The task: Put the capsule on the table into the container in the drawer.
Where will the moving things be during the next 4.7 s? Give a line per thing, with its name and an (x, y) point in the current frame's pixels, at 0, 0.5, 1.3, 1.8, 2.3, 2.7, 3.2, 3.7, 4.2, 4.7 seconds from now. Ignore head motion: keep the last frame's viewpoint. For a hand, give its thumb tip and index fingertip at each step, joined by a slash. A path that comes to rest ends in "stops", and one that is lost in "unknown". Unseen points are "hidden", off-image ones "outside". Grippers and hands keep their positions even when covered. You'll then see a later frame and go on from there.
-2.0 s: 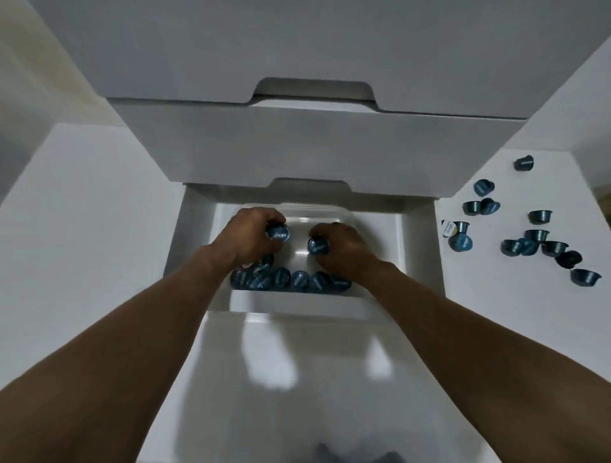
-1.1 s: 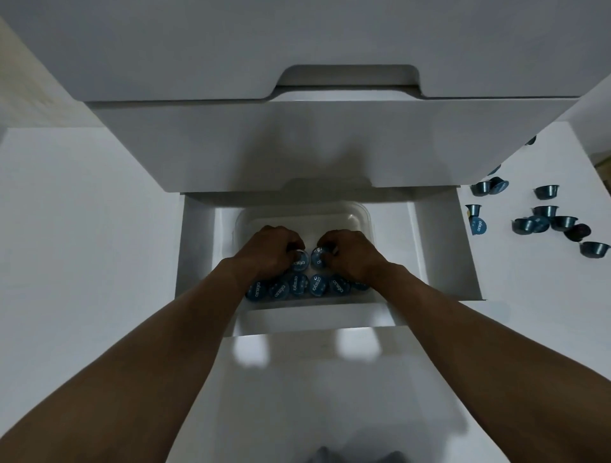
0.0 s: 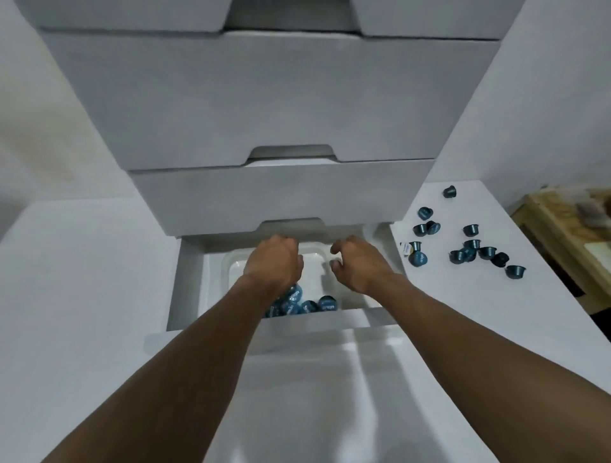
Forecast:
blue-lidded coffee capsule: (418, 259) (418, 259) hidden hidden hidden hidden (441, 259) (478, 266) (451, 341) (303, 370)
white-lidded coffee capsule: (457, 256) (457, 256) (457, 256) (457, 256) (458, 263) (457, 264) (463, 262) (496, 260) (495, 311) (383, 343)
left hand: (298, 251)/(292, 245) (442, 297)/(426, 286) (473, 264)/(463, 261) (436, 258)/(429, 252) (431, 259)/(426, 255) (430, 258)/(424, 252) (448, 265)/(442, 251) (490, 274)/(479, 250) (466, 353)/(450, 326) (313, 388)/(305, 351)
right hand: (334, 259)/(333, 248) (488, 308)/(480, 291) (509, 276)/(503, 271) (467, 257)/(463, 252) (459, 261)/(462, 261) (457, 265)/(460, 258) (462, 268)/(462, 253) (503, 273)/(494, 247) (505, 332)/(495, 311) (385, 365)/(375, 329)

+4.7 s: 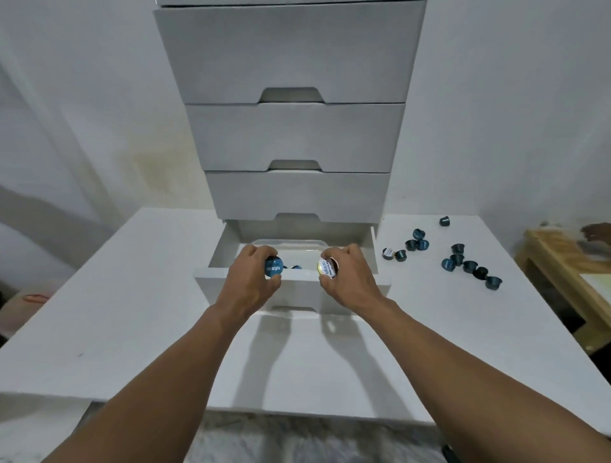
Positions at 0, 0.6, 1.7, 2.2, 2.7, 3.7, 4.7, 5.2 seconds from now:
blue-lidded coffee capsule: (274, 265) (278, 235) (306, 265) (307, 267) stops
white-lidded coffee capsule: (327, 267) (316, 239) (319, 265) (318, 266) stops
left hand: (278, 275)/(276, 255) (279, 243)/(279, 230) (309, 267)/(310, 258) (305, 260)/(309, 259) (304, 268)/(310, 265) (292, 241)/(289, 237) (502, 271)/(489, 265) (480, 254)/(480, 252)
right hand: (325, 276)/(323, 256) (314, 244)/(312, 231) (322, 267)/(318, 260) (318, 260)/(315, 259) (319, 265)/(318, 266) (352, 250)/(362, 242) (545, 296)/(549, 286) (516, 270)/(516, 268)

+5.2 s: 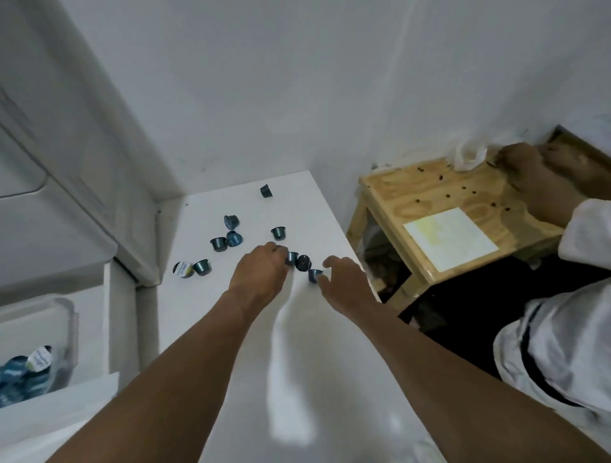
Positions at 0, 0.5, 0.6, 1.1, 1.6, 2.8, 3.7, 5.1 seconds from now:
dark blue-lidded coffee capsule: (303, 263) (306, 263) (307, 263) (303, 260) (252, 309) outside outside outside
white-lidded coffee capsule: (315, 276) (323, 272) (324, 270) (328, 270) (299, 285) outside outside outside
left hand: (278, 263)/(281, 256) (299, 260)/(305, 254) (301, 258)/(306, 255) (301, 262)/(301, 254) (249, 312)/(239, 308) outside outside outside
right hand: (323, 273)/(326, 264) (318, 270)/(319, 266) (318, 268)/(320, 264) (321, 269)/(322, 262) (292, 290)/(289, 279) outside outside outside

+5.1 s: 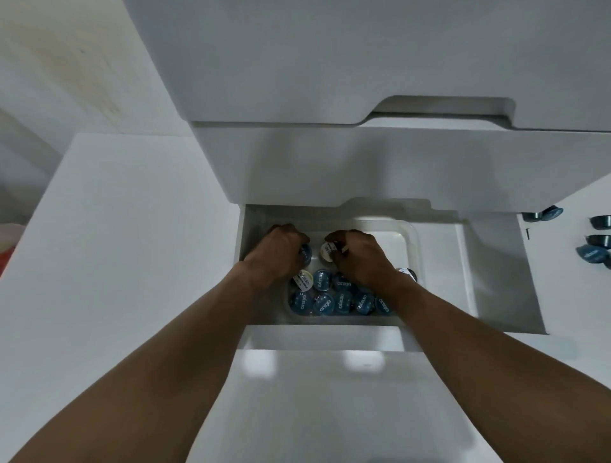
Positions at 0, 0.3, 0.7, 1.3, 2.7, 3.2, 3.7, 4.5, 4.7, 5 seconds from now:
dark blue-lidded coffee capsule: (305, 254) (303, 256) (304, 261) hidden (315, 273) stops
white-lidded coffee capsule: (330, 251) (324, 255) (321, 258) (323, 262) stops
white-lidded coffee capsule: outside outside outside outside outside outside (607, 262) (590, 262) (592, 260) (596, 264)
left hand: (304, 253)/(306, 241) (298, 250)/(307, 244) (299, 256)/(309, 246) (325, 267)/(314, 251) outside outside (610, 268)/(605, 244) outside/(607, 253) (610, 258)/(603, 254) (595, 266)/(598, 256)
right hand: (333, 251)/(328, 237) (327, 256)/(322, 242) (324, 259)/(320, 244) (379, 260)/(375, 245) outside outside unknown

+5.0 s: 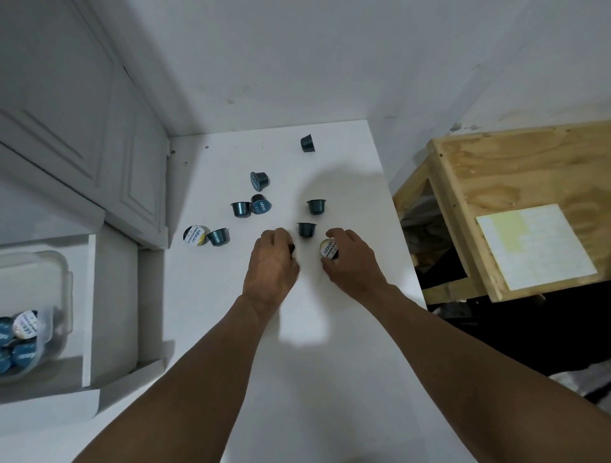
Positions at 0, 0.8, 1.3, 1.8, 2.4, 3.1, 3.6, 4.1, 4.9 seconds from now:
blue-lidded coffee capsule: (291, 249) (143, 385) outside outside outside outside outside outside outside
white-lidded coffee capsule: (329, 249) (236, 308) outside outside outside outside outside outside outside
left hand: (283, 261)/(285, 249) (154, 418)/(123, 378) outside outside outside outside outside outside outside
right hand: (325, 255)/(327, 232) (241, 365)/(226, 335) outside outside outside outside outside outside outside

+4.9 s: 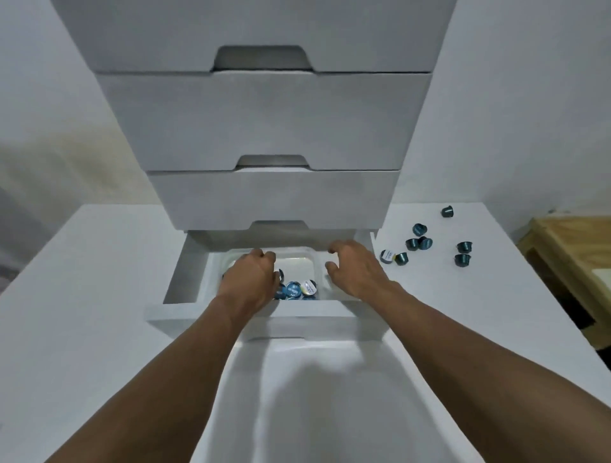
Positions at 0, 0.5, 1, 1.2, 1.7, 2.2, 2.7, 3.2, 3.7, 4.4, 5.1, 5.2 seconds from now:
white-lidded coffee capsule: (387, 256) (387, 256) (387, 256) (387, 256) (387, 256) (391, 254) (408, 257) (422, 261) (325, 284) (273, 264) (290, 266) (292, 266)
white-lidded coffee capsule: (402, 258) (402, 258) (402, 258) (402, 258) (402, 258) (405, 255) (429, 254) (454, 256) (372, 271) (310, 261) (306, 265) (305, 266)
left hand: (275, 269)/(269, 263) (398, 296)/(388, 284) (446, 281)/(434, 267) (430, 270)/(422, 254) (395, 254)/(393, 249) (390, 254)/(388, 251) (416, 262)/(405, 252) (438, 273)/(423, 251) (328, 296)/(329, 266) (272, 269)/(272, 248) (291, 268)/(292, 254) (292, 269)/(293, 255)
right hand: (330, 261)/(330, 247) (460, 309)/(459, 291) (493, 280)/(486, 266) (475, 265)/(467, 255) (420, 250)/(416, 244) (405, 256)/(402, 253) (427, 256)/(425, 249) (456, 265)/(446, 248) (371, 280)/(363, 261) (310, 269)/(308, 252) (306, 271)/(301, 256) (305, 270)/(300, 259)

